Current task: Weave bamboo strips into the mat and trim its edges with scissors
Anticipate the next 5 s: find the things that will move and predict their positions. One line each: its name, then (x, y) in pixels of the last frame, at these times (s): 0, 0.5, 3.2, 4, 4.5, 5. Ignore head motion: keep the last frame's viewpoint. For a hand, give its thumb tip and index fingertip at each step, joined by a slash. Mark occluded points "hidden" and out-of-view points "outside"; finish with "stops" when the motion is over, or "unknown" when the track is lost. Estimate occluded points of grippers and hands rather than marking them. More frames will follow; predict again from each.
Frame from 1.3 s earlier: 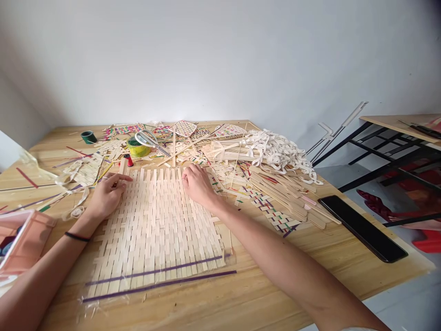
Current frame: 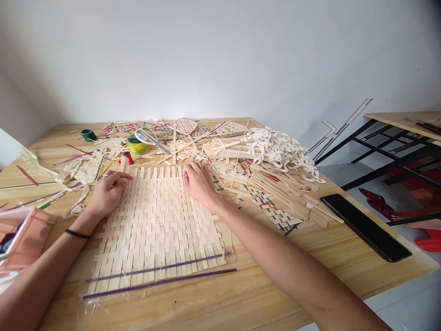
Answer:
left hand: (126, 184)/(131, 181) (126, 184)/(132, 181) (118, 177)/(115, 181) stops

